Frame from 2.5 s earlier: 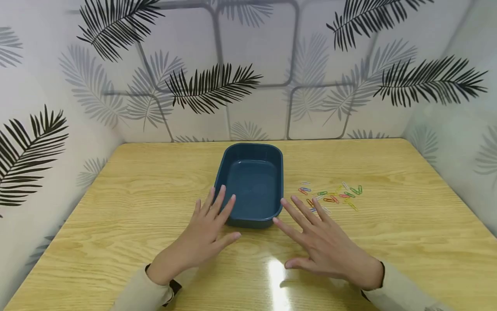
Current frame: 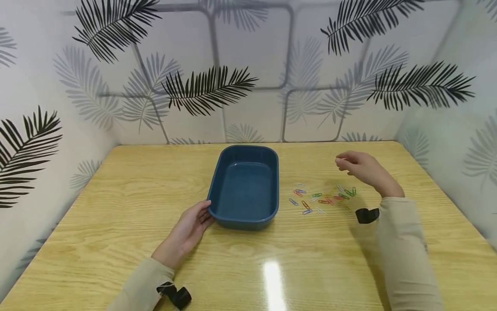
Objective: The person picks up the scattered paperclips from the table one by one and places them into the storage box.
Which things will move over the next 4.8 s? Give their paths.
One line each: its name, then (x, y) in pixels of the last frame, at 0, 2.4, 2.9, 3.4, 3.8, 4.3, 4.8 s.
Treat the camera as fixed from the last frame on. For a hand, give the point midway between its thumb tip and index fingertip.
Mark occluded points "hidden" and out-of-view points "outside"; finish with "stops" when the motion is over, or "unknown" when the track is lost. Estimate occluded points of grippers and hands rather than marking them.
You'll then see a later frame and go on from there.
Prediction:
green paperclip: (353, 191) hidden (342, 180) (330, 179) (319, 179) (307, 180) (296, 183)

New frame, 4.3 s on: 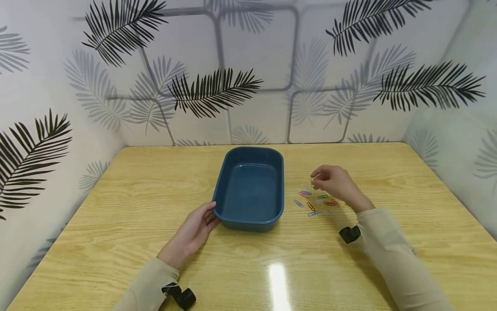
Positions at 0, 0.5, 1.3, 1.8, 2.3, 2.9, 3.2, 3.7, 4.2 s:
green paperclip: (313, 181) (301, 185) (286, 193) (279, 199) (277, 201) (276, 202) hidden hidden hidden
right hand: (309, 178) (298, 181) (283, 188) (278, 193) (276, 193) (275, 193) (275, 194) (279, 189) (296, 179)

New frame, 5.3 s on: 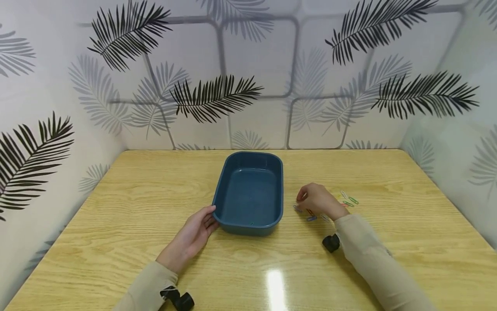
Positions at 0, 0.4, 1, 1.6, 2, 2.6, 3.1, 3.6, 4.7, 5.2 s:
blue paperclip: (297, 207) (298, 207) (299, 209) (298, 198) (294, 184) (277, 185) (263, 198) (261, 202) hidden hidden
right hand: (294, 201) (296, 203) (297, 204) (298, 193) (291, 182) (276, 181) (264, 192) (262, 194) (259, 198) (274, 182)

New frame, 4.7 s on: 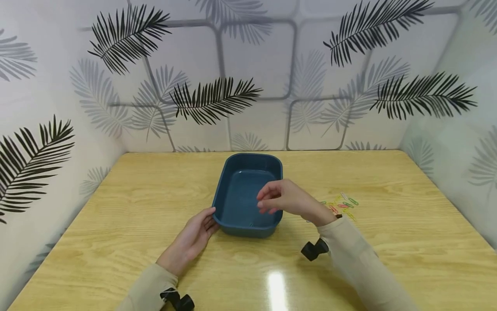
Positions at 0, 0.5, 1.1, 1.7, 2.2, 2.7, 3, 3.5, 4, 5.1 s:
green paperclip: (353, 201) (353, 201) (353, 201) (353, 201) (353, 201) (350, 200) (344, 197) (331, 191) (315, 181) (290, 186)
right hand: (259, 199) (273, 183) (318, 169) (343, 182) (343, 194) (342, 198) (338, 194) (324, 187) (310, 176) (288, 180)

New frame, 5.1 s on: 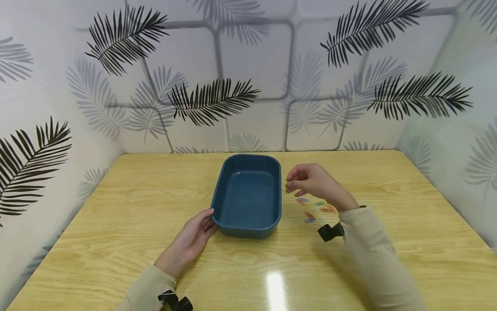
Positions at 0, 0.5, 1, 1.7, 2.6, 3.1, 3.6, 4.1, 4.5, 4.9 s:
green paperclip: (288, 187) (275, 194) (270, 201) (256, 225) stops
right hand: (286, 181) (274, 188) (269, 194) (268, 196) (301, 173) (322, 173) (338, 189) (336, 200) stops

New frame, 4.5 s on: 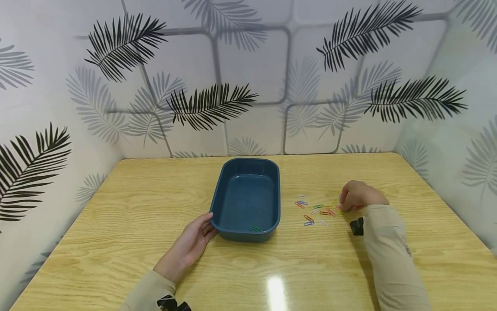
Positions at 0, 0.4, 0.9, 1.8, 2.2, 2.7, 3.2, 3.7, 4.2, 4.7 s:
pink paperclip: (339, 208) (340, 205) (335, 199) (318, 197) (315, 196) (306, 192) (301, 189) (295, 187) (283, 189) (272, 197)
right hand: (334, 203) (335, 200) (330, 195) (315, 193) (311, 191) (304, 189) (299, 186) (292, 182) (282, 185) (272, 193)

